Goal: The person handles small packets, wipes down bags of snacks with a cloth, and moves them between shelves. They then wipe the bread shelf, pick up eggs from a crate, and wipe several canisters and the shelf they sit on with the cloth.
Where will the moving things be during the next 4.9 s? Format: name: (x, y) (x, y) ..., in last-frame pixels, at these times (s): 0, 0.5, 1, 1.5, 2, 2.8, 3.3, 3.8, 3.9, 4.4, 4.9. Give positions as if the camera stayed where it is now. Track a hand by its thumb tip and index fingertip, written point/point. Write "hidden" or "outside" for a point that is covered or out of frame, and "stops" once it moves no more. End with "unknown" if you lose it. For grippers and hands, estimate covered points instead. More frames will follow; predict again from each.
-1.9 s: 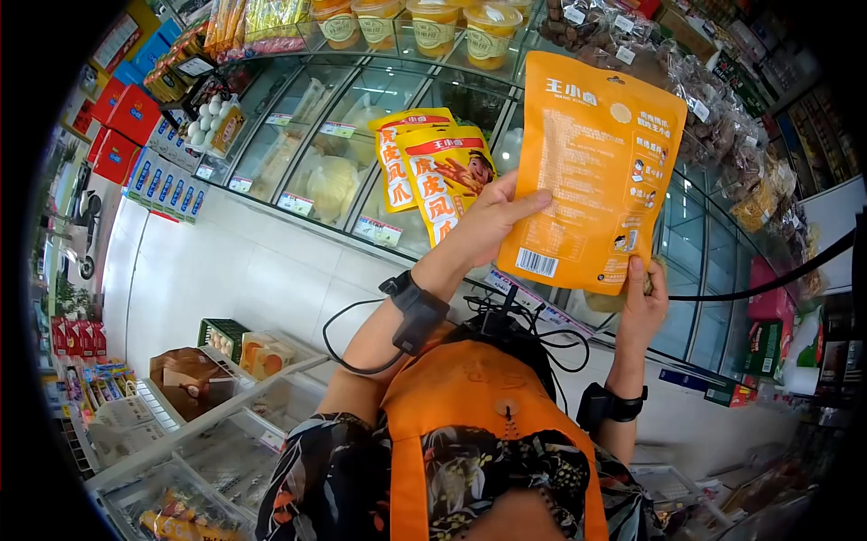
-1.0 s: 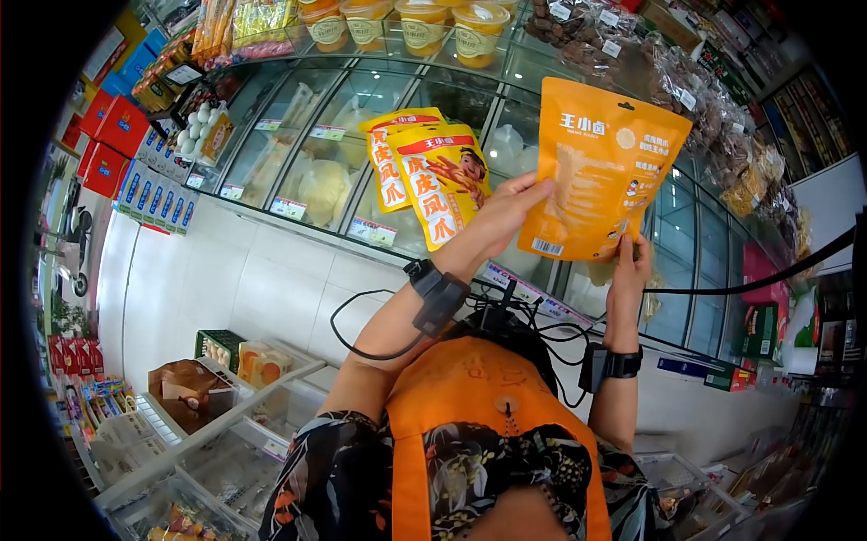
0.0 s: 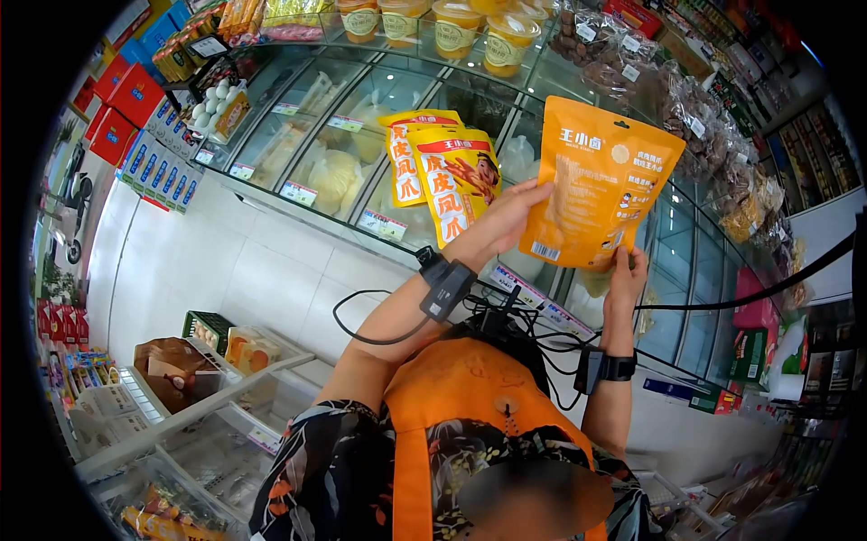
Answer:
orange snack pouch: (596, 184) (593, 183) (589, 184) (590, 186) (591, 186) (615, 197) (626, 206) (614, 184) (610, 207) (583, 242) (565, 239)
olive green cloth: (596, 281) (595, 281) (592, 283) (588, 285) (589, 285) (626, 259) (585, 286) (611, 317) (604, 315) (604, 296) (598, 287)
right hand: (623, 247)/(622, 244) (624, 247)/(622, 243) (620, 248)/(620, 244) (617, 246)/(613, 243) (616, 247)/(613, 243) (565, 262)/(623, 236) (643, 260)/(637, 249) (638, 295)/(643, 284) (635, 285)/(640, 273) (624, 271)/(626, 260) (621, 261)/(620, 251)

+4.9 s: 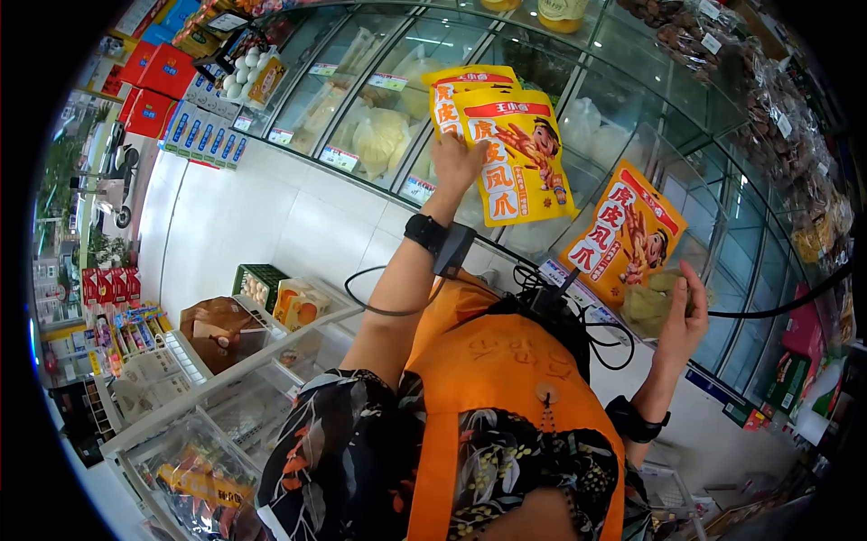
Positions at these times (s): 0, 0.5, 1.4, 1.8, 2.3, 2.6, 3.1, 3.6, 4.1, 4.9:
yellow snack pouch: (516, 154) (531, 104) (596, 217) (665, 210) (660, 201) (661, 197) (657, 201) (662, 191) (665, 189) (669, 188)
olive green cloth: (653, 303) (653, 310) hidden hidden (636, 328) (634, 322) (631, 323) (629, 314) stops
left hand: (478, 141)/(459, 131) (480, 107)/(482, 110) (578, 199)/(615, 215) (611, 188)/(638, 194) (610, 174)/(636, 190) (591, 168)/(623, 183) (593, 182)/(613, 184) (594, 184)/(622, 193) stops
right hand: (683, 279)/(684, 264) (695, 291)/(690, 273) (665, 280)/(640, 268) (694, 294)/(676, 282) (696, 280)/(680, 266) (698, 277)/(682, 259) (707, 276)/(683, 259) (702, 264)/(680, 248) (702, 264)/(684, 244) (708, 272)/(696, 247)

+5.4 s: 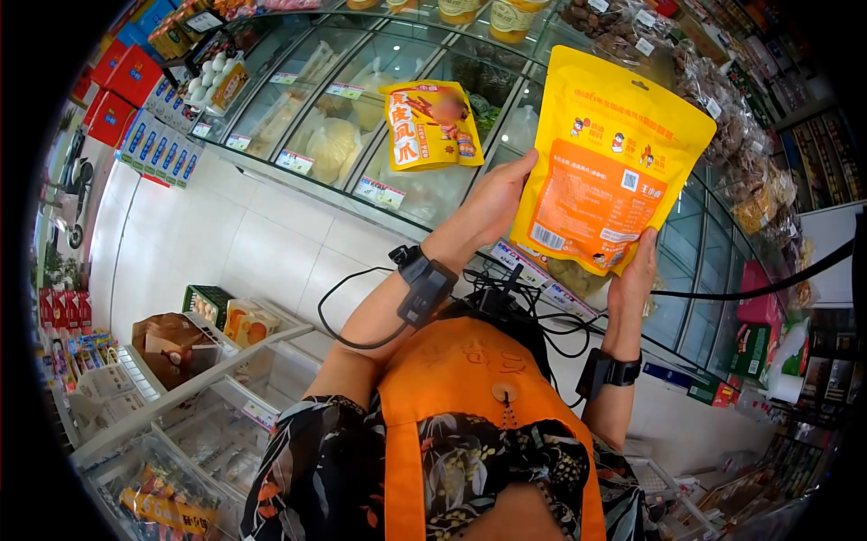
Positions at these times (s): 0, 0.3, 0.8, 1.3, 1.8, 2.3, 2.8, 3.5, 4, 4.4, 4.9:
orange snack pouch: (628, 210) (628, 210) (572, 231) (593, 224) (602, 257) (569, 265) (564, 267) (587, 220) (557, 257) (560, 261) (576, 278)
yellow snack pouch: (607, 160) (651, 162) (673, 206) (711, 208) (765, 200) (655, 162) (668, 150) (628, 139) (675, 149) stops
yellow snack pouch: (431, 124) (431, 124) (431, 124) (431, 124) (431, 124) (431, 124) (431, 124) (431, 124) (431, 125) (434, 120) (429, 41)
olive green cloth: (580, 277) (595, 269) (622, 300) (642, 288) (700, 272) (638, 292) (601, 268) (648, 191) (604, 252) (612, 282) (626, 268)
left hand: (536, 153)/(563, 157) (566, 178)/(552, 142) (554, 211)/(552, 210) (584, 204)/(583, 203) (564, 229)/(575, 235) (621, 171)/(612, 168) (636, 130)/(637, 127) (592, 129)/(593, 112) (402, 120)/(381, 119) (419, 126)/(417, 126) (388, 61)/(399, 53)
right hand: (654, 232)/(637, 215) (679, 236)/(655, 222) (690, 260)/(678, 256) (716, 266)/(699, 258) (784, 248)/(773, 229) (612, 211)/(622, 189) (549, 311)/(577, 254) (642, 215)/(645, 204) (587, 286)/(606, 262) (593, 304)/(610, 265) (649, 235)/(636, 237)

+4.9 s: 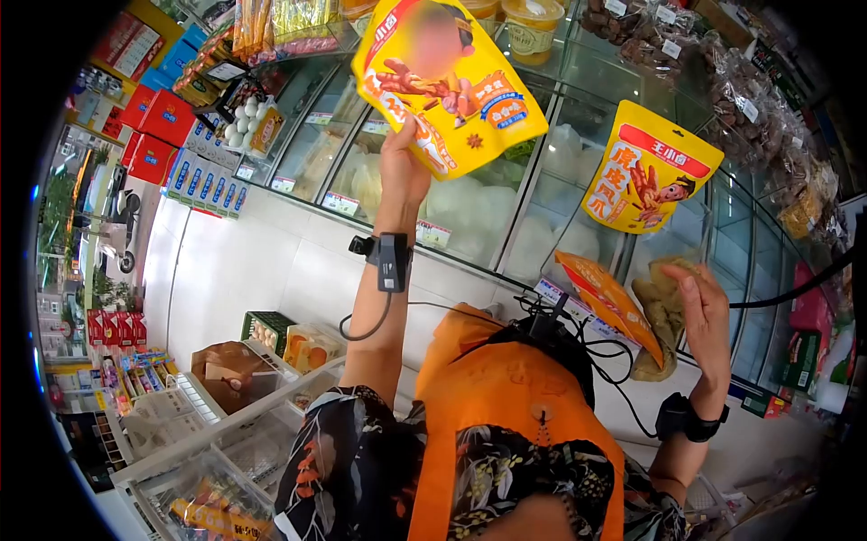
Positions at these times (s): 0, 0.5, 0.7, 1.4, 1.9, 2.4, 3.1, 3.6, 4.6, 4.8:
orange snack pouch: (607, 303) (607, 303) (607, 303) (607, 303) (607, 303) (617, 262) (609, 292) (608, 294) (623, 301) (623, 301)
yellow snack pouch: (447, 84) (647, 139) (676, 176) (722, 235) (678, 117) (640, 107) (644, 131) (649, 133) (697, 216) (694, 206)
olive green cloth: (662, 311) (698, 303) (697, 347) (686, 315) (680, 300) (674, 307) (662, 320) (647, 316) (676, 270) (676, 270)
left hand: (408, 112)/(419, 101) (637, 189)/(677, 257) (659, 214)/(683, 301) (624, 252)/(642, 220) (632, 188)/(635, 143) (613, 177)/(612, 146) (621, 192)/(625, 166) (623, 197)/(626, 168) (597, 226)/(653, 207) (597, 232)/(654, 217)
right hand: (684, 277)/(673, 276) (710, 229)/(698, 194) (735, 225)/(703, 197) (791, 233)/(769, 206) (709, 243)/(673, 238) (654, 299)/(649, 282) (686, 277)/(642, 295) (642, 294)/(630, 289) (684, 211)/(656, 206) (682, 213)/(672, 206)

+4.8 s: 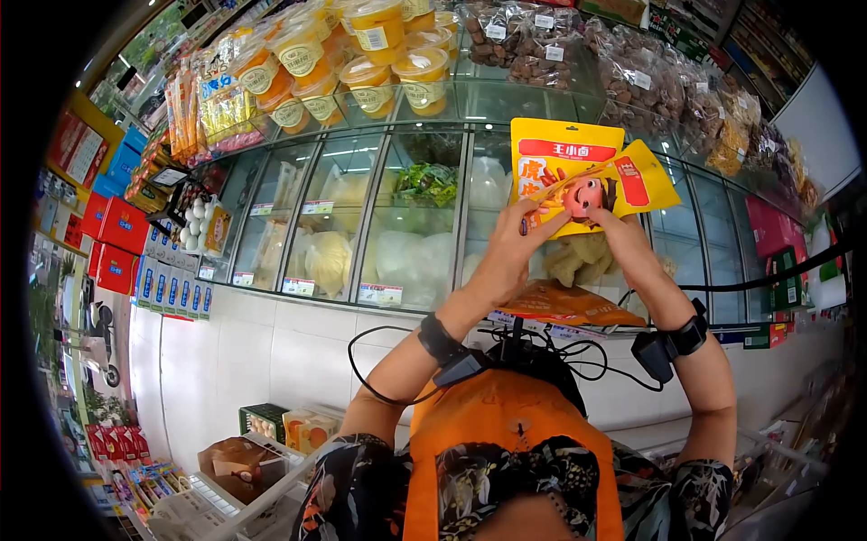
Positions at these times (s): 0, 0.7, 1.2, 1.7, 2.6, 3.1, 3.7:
orange snack pouch: (569, 303) (569, 303) (569, 303) (561, 302) (564, 253) (632, 313) (641, 326)
yellow snack pouch: (564, 153) (564, 153) (564, 153) (564, 153) (596, 156) (744, 233) (616, 232)
yellow snack pouch: (599, 192) (570, 211) (552, 207) (564, 203) (563, 167) (693, 189) (712, 257)
olive green cloth: (578, 257) (578, 257) (619, 269) (665, 285) hidden hidden hidden
clear plastic bin: (565, 257) (565, 257) (565, 257) (565, 257) (562, 247) (637, 334) (596, 356)
left hand: (520, 249)/(565, 217) (501, 226)/(481, 194) (517, 244)/(503, 221) (483, 301)/(525, 287) (505, 225)/(506, 227) (569, 221)/(573, 225) (648, 227)/(657, 241)
right hand: (589, 203)/(584, 200) (599, 218)/(595, 215) (594, 233)/(598, 232) (700, 324)/(690, 317) (602, 302)/(597, 309) (624, 420)/(637, 417) (519, 371)/(522, 392)

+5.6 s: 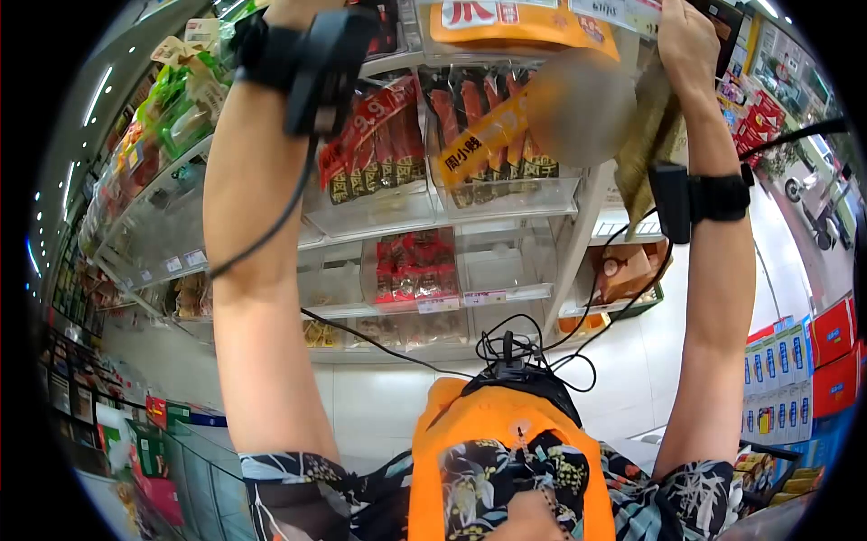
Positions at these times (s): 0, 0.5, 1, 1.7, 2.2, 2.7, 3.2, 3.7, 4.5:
orange snack pouch: hidden (537, 26) (523, 17) hidden hidden hidden outside outside hidden
olive green cloth: hidden (643, 102) (611, 76) (574, 327) (580, 331) (602, 296) (638, 215) (658, 217) (718, 194)
clear plastic bin: hidden (540, 27) (529, 10) hidden hidden hidden outside outside hidden

